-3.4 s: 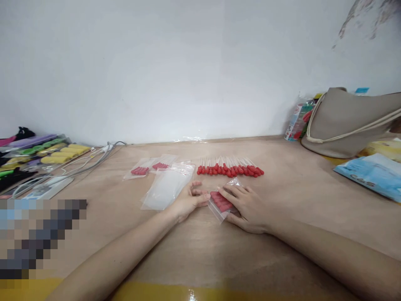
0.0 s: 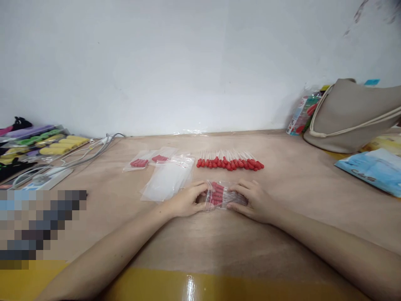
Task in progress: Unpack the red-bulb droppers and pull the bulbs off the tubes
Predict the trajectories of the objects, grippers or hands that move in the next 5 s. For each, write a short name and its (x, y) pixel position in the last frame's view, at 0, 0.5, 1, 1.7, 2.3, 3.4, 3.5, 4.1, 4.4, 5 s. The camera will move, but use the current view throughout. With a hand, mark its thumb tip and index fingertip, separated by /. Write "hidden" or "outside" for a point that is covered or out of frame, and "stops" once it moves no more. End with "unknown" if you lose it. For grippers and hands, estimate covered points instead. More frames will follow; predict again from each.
bunch of red-bulb droppers: hidden (216, 198) (213, 198) (211, 197) (189, 180) (197, 160) stops
bunch of red-bulb droppers: hidden hidden hidden hidden (219, 195) (219, 195) (219, 195) (218, 197) (214, 197) (169, 139)
left hand: (214, 208)/(217, 195) (212, 205)/(213, 200) (211, 204)/(214, 199) (208, 203)/(212, 196) (181, 182)/(182, 175) (198, 180)/(203, 180) (204, 190)/(208, 190) (211, 199)/(209, 197) (210, 202)/(214, 197) (167, 140)/(164, 134)

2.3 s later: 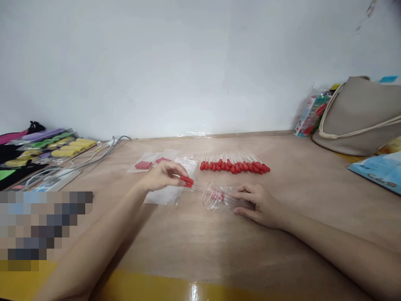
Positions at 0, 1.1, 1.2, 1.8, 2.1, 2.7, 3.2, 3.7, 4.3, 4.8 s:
clear zip bag: (226, 199) (225, 200) (226, 200) (224, 201) (225, 200) (223, 197) (223, 198) (222, 198) (219, 198) (220, 206)
bunch of red-bulb droppers: (192, 183) (201, 162) (201, 162) (201, 162) (201, 162) (201, 162) hidden hidden hidden hidden
bunch of red-bulb droppers: (224, 197) (224, 197) (224, 197) (222, 200) (219, 201) (173, 141) (205, 160) (199, 160) stops
left hand: (185, 185)/(186, 178) (202, 183)/(207, 183) (208, 193)/(212, 193) (215, 203)/(214, 200) (214, 205)/(218, 201) (171, 142)/(168, 136) (210, 162)/(212, 160) (199, 164)/(201, 157) (211, 197)/(218, 181) (215, 198)/(214, 188)
right hand: (237, 211)/(229, 197) (237, 210)/(228, 197) (237, 210)/(227, 197) (237, 208)/(234, 202) (236, 209)/(232, 202) (236, 209)/(232, 201) (237, 208)/(232, 201) (237, 209)/(232, 201) (235, 211)/(223, 193) (237, 222)/(223, 196)

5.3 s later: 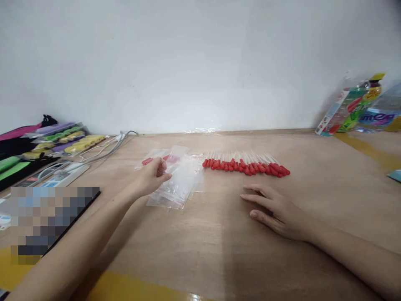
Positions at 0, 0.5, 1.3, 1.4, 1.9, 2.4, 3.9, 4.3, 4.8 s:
clear zip bag: (173, 156) (174, 154) (174, 147) (171, 144) (212, 169) (246, 200) (249, 209) (247, 206) (243, 197)
left hand: (173, 176)/(166, 173) (172, 161)/(174, 156) (171, 150)/(170, 152) (168, 144)/(168, 147) (207, 164)/(199, 169) (227, 184)/(227, 194) (228, 197)/(222, 187) (220, 195)/(223, 194) (222, 196)/(230, 194)
right hand: (254, 214)/(242, 198) (254, 214)/(243, 200) (254, 213)/(244, 201) (254, 213)/(244, 201) (257, 202)/(259, 173) (256, 198)/(246, 187) (229, 192)/(224, 196) (237, 189)/(233, 193) (252, 201)/(251, 193)

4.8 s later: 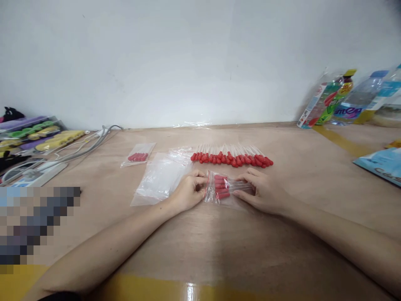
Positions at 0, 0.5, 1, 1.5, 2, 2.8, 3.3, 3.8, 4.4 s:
bunch of red-bulb droppers: hidden hidden (222, 189) (219, 190) (169, 133) (204, 153) (198, 155) stops
bunch of red-bulb droppers: hidden hidden hidden hidden (225, 181) (225, 181) (225, 181) (219, 183) (214, 181)
left hand: (210, 189)/(217, 187) (222, 199)/(220, 192) (219, 196)/(218, 191) (217, 194)/(226, 186) (168, 133)/(171, 127) (218, 164)/(220, 150) (214, 185)/(215, 178) (215, 187)/(211, 186) (209, 186)/(212, 180)
right hand: (237, 191)/(236, 184) (237, 188)/(236, 182) (238, 191)/(235, 183) (238, 190)/(237, 184) (238, 190)/(235, 183) (238, 191)/(235, 182) (235, 191)/(233, 182) (235, 193)/(230, 182) (236, 191)/(227, 178)

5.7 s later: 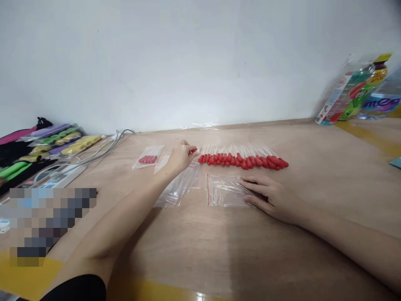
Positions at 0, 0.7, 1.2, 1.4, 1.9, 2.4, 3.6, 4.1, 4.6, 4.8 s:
clear zip bag: (229, 192) (230, 193) (213, 205) (171, 170) (167, 178) stops
clear zip bag: (148, 157) (148, 157) (148, 157) (148, 157) (150, 157) (129, 135) (237, 194) stops
left hand: (198, 152)/(198, 150) (215, 203)/(223, 186) (203, 191)/(201, 190) (163, 168)/(158, 167) (155, 152)/(141, 156) (136, 138)/(126, 137) (220, 200)/(219, 201) (219, 200)/(220, 200) (219, 200)/(216, 200) (217, 200)/(220, 199)
right hand: (248, 196)/(238, 183) (248, 199)/(239, 184) (250, 199)/(238, 186) (249, 199)/(238, 187) (250, 199)/(239, 187) (248, 200)/(239, 188) (251, 194)/(245, 189) (235, 199)/(227, 193) (225, 193)/(218, 192) (225, 193)/(218, 193)

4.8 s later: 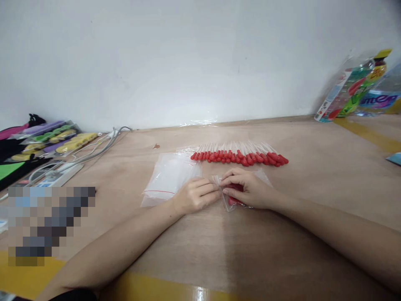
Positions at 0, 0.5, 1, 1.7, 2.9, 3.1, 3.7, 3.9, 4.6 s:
bunch of red-bulb droppers: hidden hidden hidden hidden (231, 195) (230, 192) (220, 182) (187, 158) (205, 152)
left hand: (219, 197)/(221, 196) (221, 196)/(219, 196) (220, 198)/(219, 199) (213, 197)/(215, 199) (227, 198)/(228, 196) (225, 198)/(232, 189) (215, 185)/(216, 179) (181, 158)/(181, 152) (208, 158)/(209, 153)
right hand: (227, 190)/(219, 190) (229, 189)/(218, 192) (227, 188)/(227, 197) (235, 183)/(228, 190) (248, 202)/(244, 188) (248, 200)/(243, 187) stops

